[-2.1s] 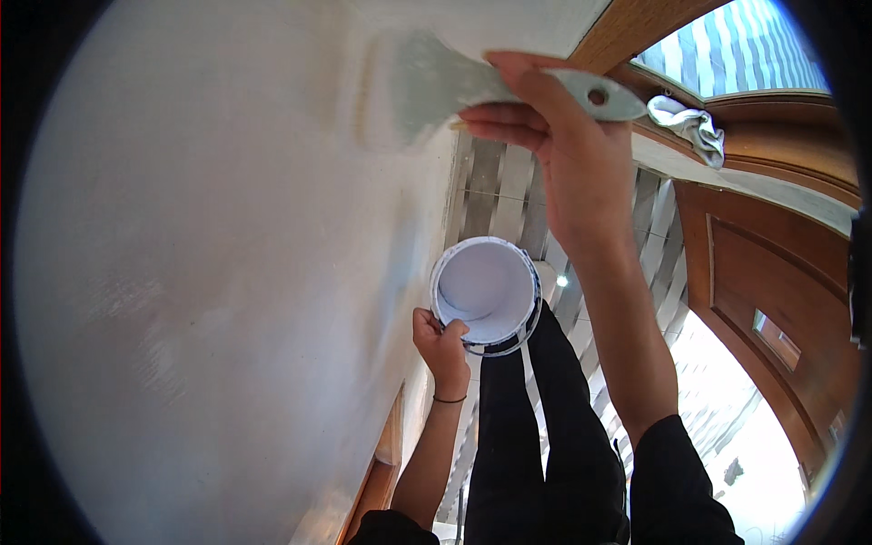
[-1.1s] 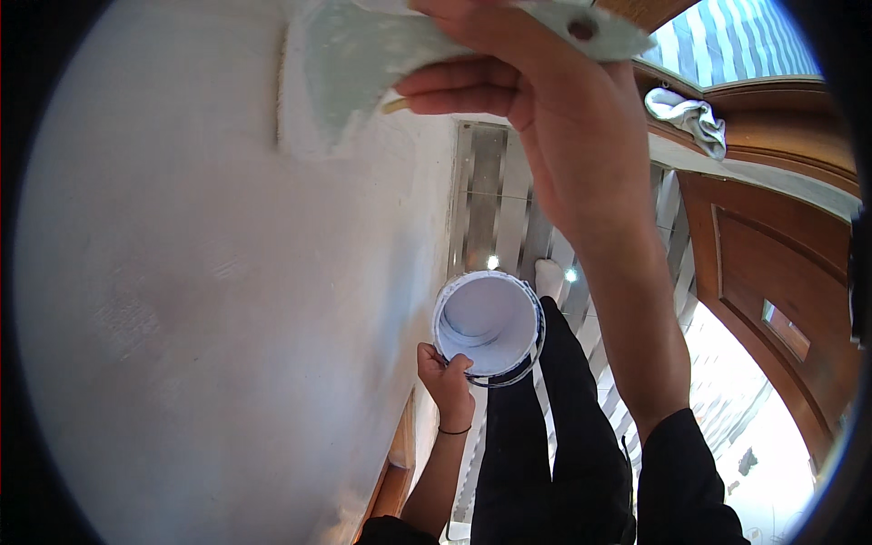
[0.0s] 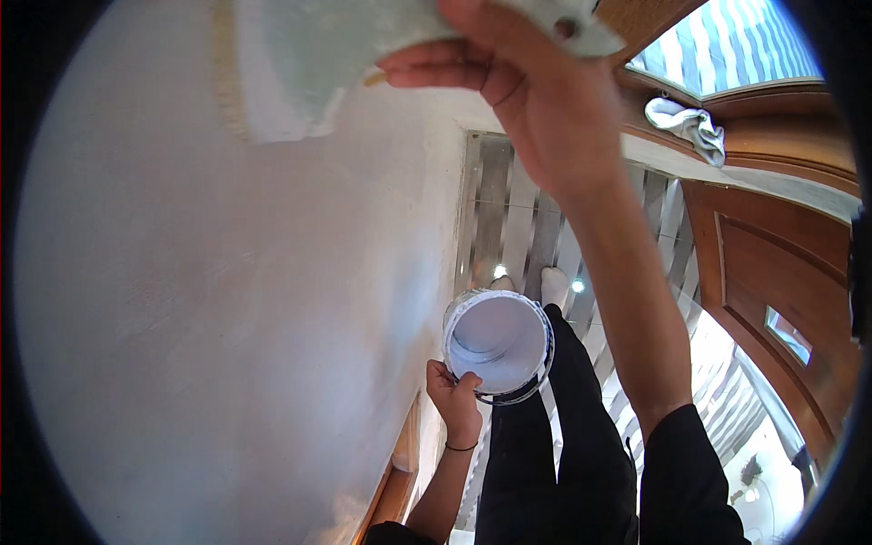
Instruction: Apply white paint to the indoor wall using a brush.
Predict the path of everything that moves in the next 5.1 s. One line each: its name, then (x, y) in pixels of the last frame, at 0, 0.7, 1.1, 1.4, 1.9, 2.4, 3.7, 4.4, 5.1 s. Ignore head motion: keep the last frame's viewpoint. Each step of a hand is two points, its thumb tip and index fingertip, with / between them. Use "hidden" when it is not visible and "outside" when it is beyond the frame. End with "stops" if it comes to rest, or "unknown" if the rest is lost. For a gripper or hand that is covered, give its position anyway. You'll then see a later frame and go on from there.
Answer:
wide pale green paint brush: (375, 30) (467, 124) (421, 55) (425, 6) (458, 126) (448, 93) (490, 91) (536, 147) (538, 104)
right hand: outside (476, 116)/(472, 116) (448, 49)/(430, 36) (418, 40)/outside (470, 136)/(465, 122) (462, 84)/(451, 78) (512, 114)/(497, 103) (583, 165)/(567, 151) (562, 123)/(554, 115)

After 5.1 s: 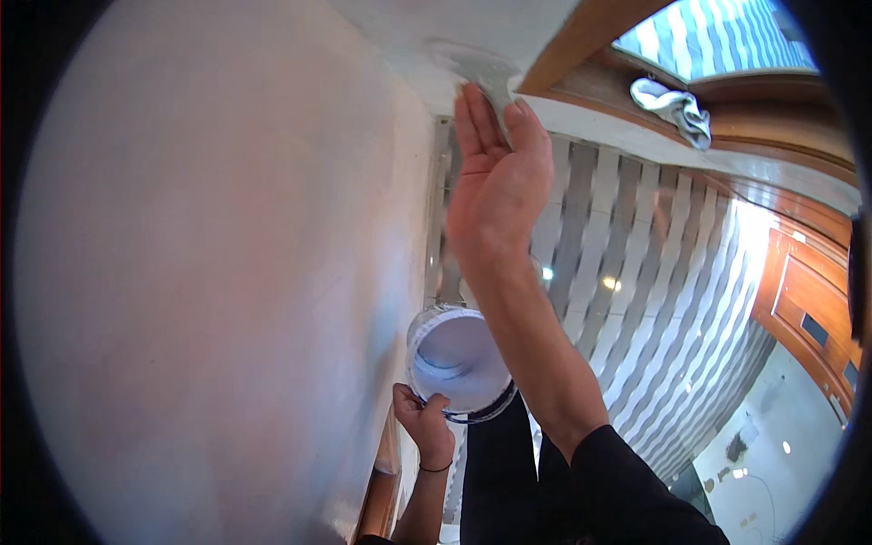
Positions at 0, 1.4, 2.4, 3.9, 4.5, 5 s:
wide pale green paint brush: (493, 90) (425, 61) (468, 182) (436, 191) (362, 251) (403, 204)
left hand: (443, 395)/(420, 396) (424, 385)/(402, 373) (436, 404)/(416, 401) (439, 407)/(416, 408) stops
right hand: (522, 111)/(513, 101) (471, 213)/(549, 79) (493, 173)/(480, 171) (437, 186)/(428, 179) (385, 258)/(335, 222) (427, 198)/(407, 187)

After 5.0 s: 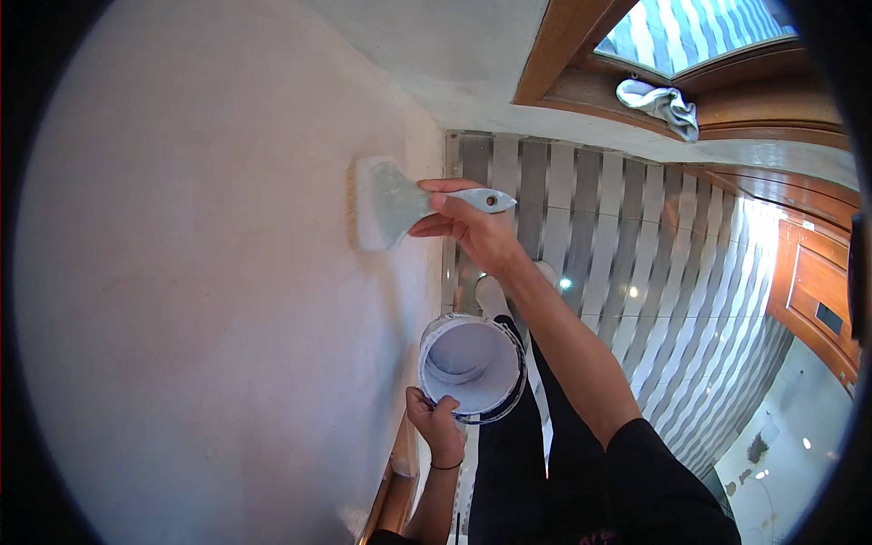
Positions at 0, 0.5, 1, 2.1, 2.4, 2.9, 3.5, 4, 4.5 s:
wide pale green paint brush: (417, 203) (429, 194) (379, 241) (412, 189) (372, 217) (288, 483) hidden hidden hidden
small white paint bucket: (471, 367) (474, 372) (474, 370) (482, 383) (486, 394) (494, 477) (436, 525) outside outside
left hand: (453, 399)/(431, 399) (456, 404)/(435, 405) (456, 403)/(433, 403) (462, 413)/(438, 415) (462, 424)/(436, 429) (458, 494)/(429, 500) (433, 542)/outside outside outside
right hand: (437, 196)/(420, 189) (426, 195)/(420, 184) (400, 241)/(373, 216) (414, 190)/(399, 177) (376, 231)/(351, 209) (370, 533)/(302, 446) unknown

